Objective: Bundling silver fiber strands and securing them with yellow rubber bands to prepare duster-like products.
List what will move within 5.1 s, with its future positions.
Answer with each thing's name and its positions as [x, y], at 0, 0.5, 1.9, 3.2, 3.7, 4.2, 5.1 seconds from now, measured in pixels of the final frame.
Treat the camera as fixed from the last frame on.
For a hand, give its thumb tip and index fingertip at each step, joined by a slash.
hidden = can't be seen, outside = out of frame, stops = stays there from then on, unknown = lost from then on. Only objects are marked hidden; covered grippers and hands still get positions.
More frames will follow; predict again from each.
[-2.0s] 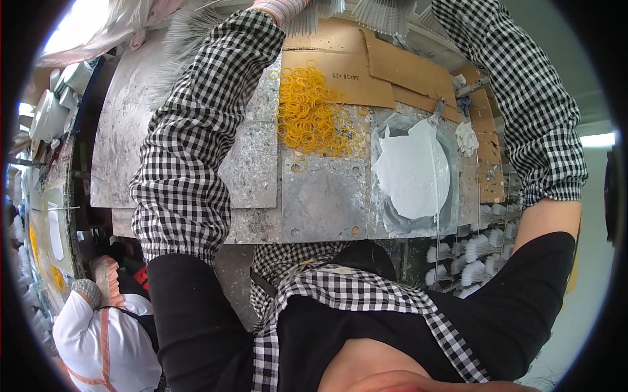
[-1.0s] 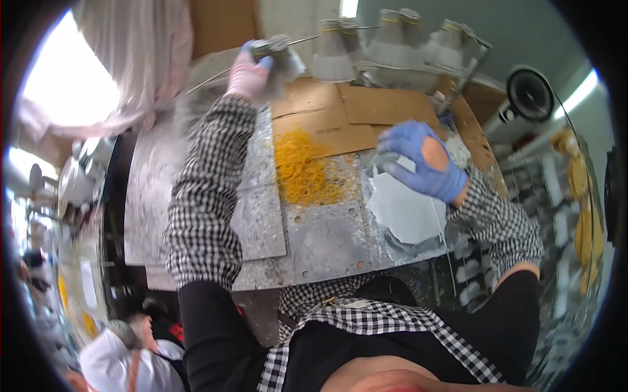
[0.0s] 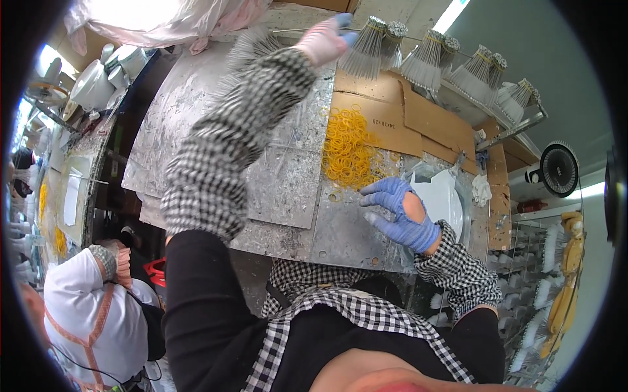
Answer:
bunch of loose silver strands: [233, 96] [233, 96] [274, 92] [236, 151] [231, 162] [315, 182] [298, 167]
left hand: [353, 36]/[345, 17] [251, 156]/[253, 145] [235, 99]/[248, 79] [203, 170]/[209, 144] [188, 170]/[193, 151] [283, 177]/[300, 158] [294, 167]/[292, 152]
right hand: [371, 217]/[368, 204] [313, 173]/[307, 164] [282, 149]/[289, 143] [269, 132]/[267, 128] [276, 158]/[276, 153] [314, 177]/[309, 169] [316, 177]/[325, 175]

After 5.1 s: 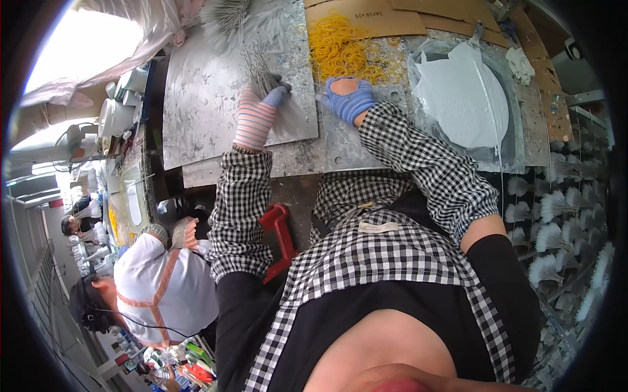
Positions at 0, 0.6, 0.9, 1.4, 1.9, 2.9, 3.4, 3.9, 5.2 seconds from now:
bunch of loose silver strands: [269, 86] [342, 164] [373, 205] [380, 199] [328, 182] [308, 124] [262, 113] [232, 48] [229, 108]
fanned pile of silver strands: [228, 16] [228, 16] [228, 16] [228, 16] [228, 16] [228, 16] [228, 16] [228, 16] [202, 72]
left hand: [281, 89]/[276, 78] [344, 144]/[349, 133] [377, 220]/[389, 173] [394, 208]/[403, 194] [304, 155]/[314, 148] [325, 121]/[322, 111] [244, 94]/[258, 90] [248, 44]/[236, 21] [241, 120]/[227, 95]
right hand: [321, 92]/[333, 88] [352, 150]/[356, 140] [346, 143]/[334, 145] [355, 131]/[332, 131] [327, 82]/[319, 79] [262, 89]/[258, 82] [260, 74]/[261, 66] [266, 22]/[265, 18] [225, 84]/[232, 56]

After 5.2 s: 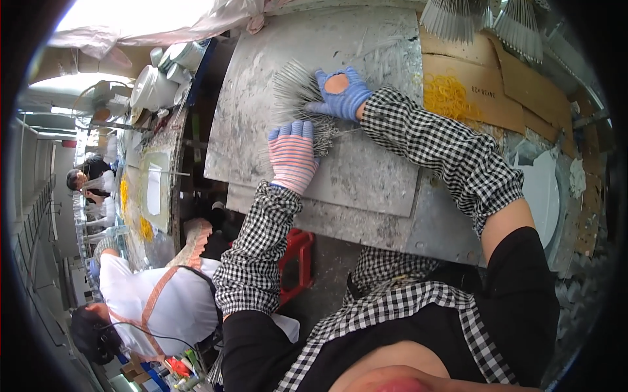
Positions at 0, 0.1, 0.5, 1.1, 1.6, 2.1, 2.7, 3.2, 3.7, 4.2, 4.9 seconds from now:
bunch of loose silver strands: [306, 137] [303, 145] [303, 151] [298, 172] [298, 188] [418, 197] [448, 210] [450, 211] [452, 211] [453, 211] [443, 227]
fanned pile of silver strands: [298, 90] [293, 94] [290, 100] [296, 105] [306, 99] [310, 119] stops
left hand: [316, 156]/[309, 122] [314, 163]/[306, 133] [311, 166]/[307, 139] [305, 192]/[303, 168] [315, 194]/[312, 176] [430, 217]/[433, 174] [473, 220]/[474, 205] [474, 222]/[480, 205] [481, 231]/[489, 207] [461, 250]/[460, 191] [434, 246]/[446, 203]
right hand: [309, 107]/[323, 75] [305, 110]/[320, 75] [302, 129]/[298, 76] [301, 144]/[284, 93] [337, 109]/[318, 73] [409, 233]/[435, 168] [475, 233]/[485, 201] [448, 294]/[453, 274] [440, 245]/[437, 194] [437, 226]/[445, 196] [436, 235]/[442, 213]

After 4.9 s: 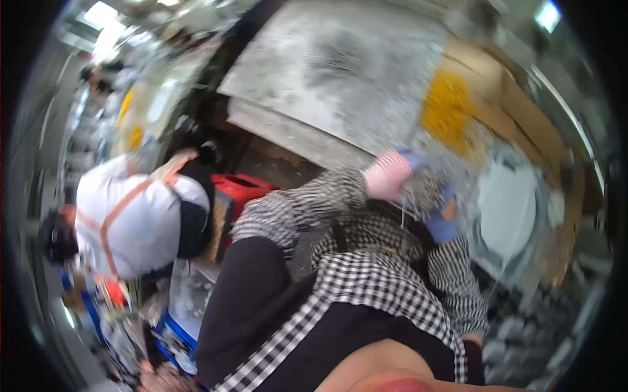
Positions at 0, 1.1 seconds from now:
bunch of loose silver strands: [425, 191] [331, 143]
left hand: [413, 205]/[433, 164] [351, 185]/[353, 180]
right hand: [416, 200]/[425, 183] [461, 250]/[464, 239]

